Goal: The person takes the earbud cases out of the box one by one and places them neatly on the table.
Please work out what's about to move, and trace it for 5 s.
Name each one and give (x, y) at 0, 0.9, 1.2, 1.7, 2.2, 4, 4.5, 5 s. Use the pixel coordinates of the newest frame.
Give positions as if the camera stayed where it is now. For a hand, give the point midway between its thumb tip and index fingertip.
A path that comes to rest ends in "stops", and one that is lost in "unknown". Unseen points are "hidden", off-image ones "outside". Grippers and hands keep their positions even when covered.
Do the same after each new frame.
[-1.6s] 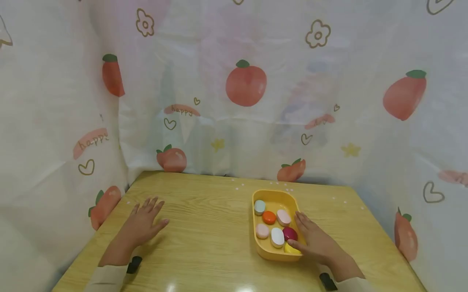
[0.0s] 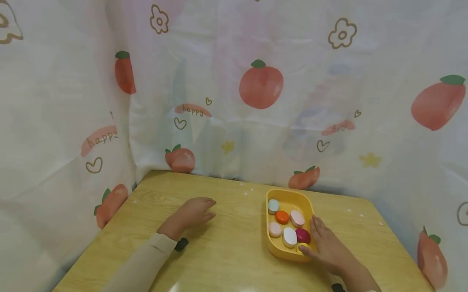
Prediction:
left hand: (224, 208) (254, 187) (262, 183) (274, 186) (287, 197) unknown

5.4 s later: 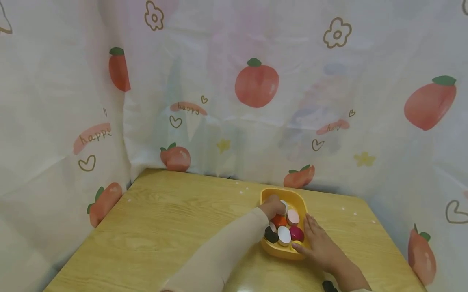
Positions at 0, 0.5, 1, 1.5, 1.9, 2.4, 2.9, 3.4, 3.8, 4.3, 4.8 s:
light blue earbud case: (284, 206) (284, 200) (286, 199) (283, 197) (276, 199) (264, 196) (252, 198) (244, 202) (241, 205) (239, 208) (240, 209)
left hand: (288, 211) (292, 204) (296, 202) (294, 197) (287, 198) (274, 196) (261, 197) (253, 202) (251, 206) (249, 208) (249, 209)

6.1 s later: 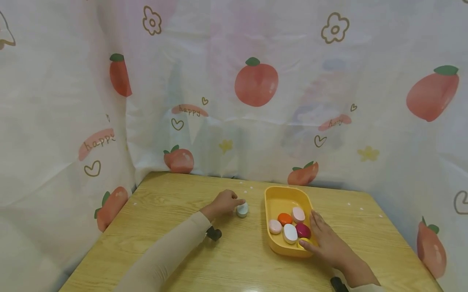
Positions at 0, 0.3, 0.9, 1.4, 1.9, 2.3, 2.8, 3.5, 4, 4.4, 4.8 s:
left hand: (250, 199) (256, 193) (274, 191) (286, 196) (295, 203) (300, 211) (302, 216) (300, 219) stops

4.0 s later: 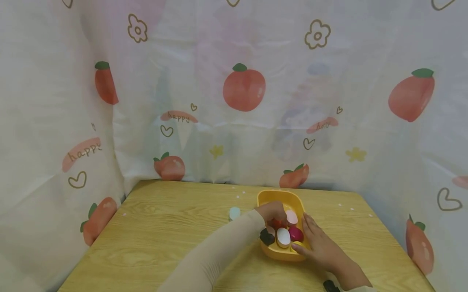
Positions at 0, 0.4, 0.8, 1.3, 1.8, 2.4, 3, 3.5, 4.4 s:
orange earbud case: (278, 224) (279, 224) (282, 223) (286, 222) (285, 217) (279, 212) (278, 210) (272, 207) (240, 206)
left hand: (292, 223) (293, 224) (292, 223) (294, 221) (294, 218) (288, 212) (287, 209) (281, 206) (250, 204)

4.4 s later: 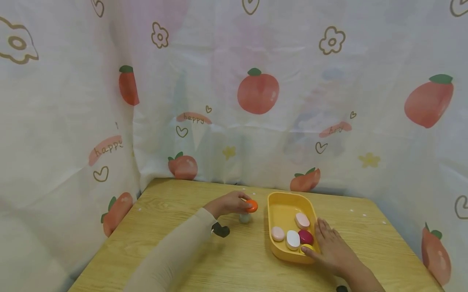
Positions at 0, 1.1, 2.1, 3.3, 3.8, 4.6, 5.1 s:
orange earbud case: (251, 206) (232, 210) (231, 216) stops
left hand: (261, 205) (240, 208) (239, 213) (238, 211) (244, 199) (274, 197) (290, 202)

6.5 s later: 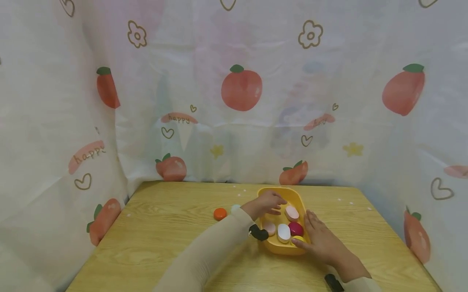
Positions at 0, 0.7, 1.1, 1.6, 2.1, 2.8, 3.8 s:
left hand: (293, 201) (303, 212) (304, 211) (305, 211) (303, 214) (304, 217) (296, 209)

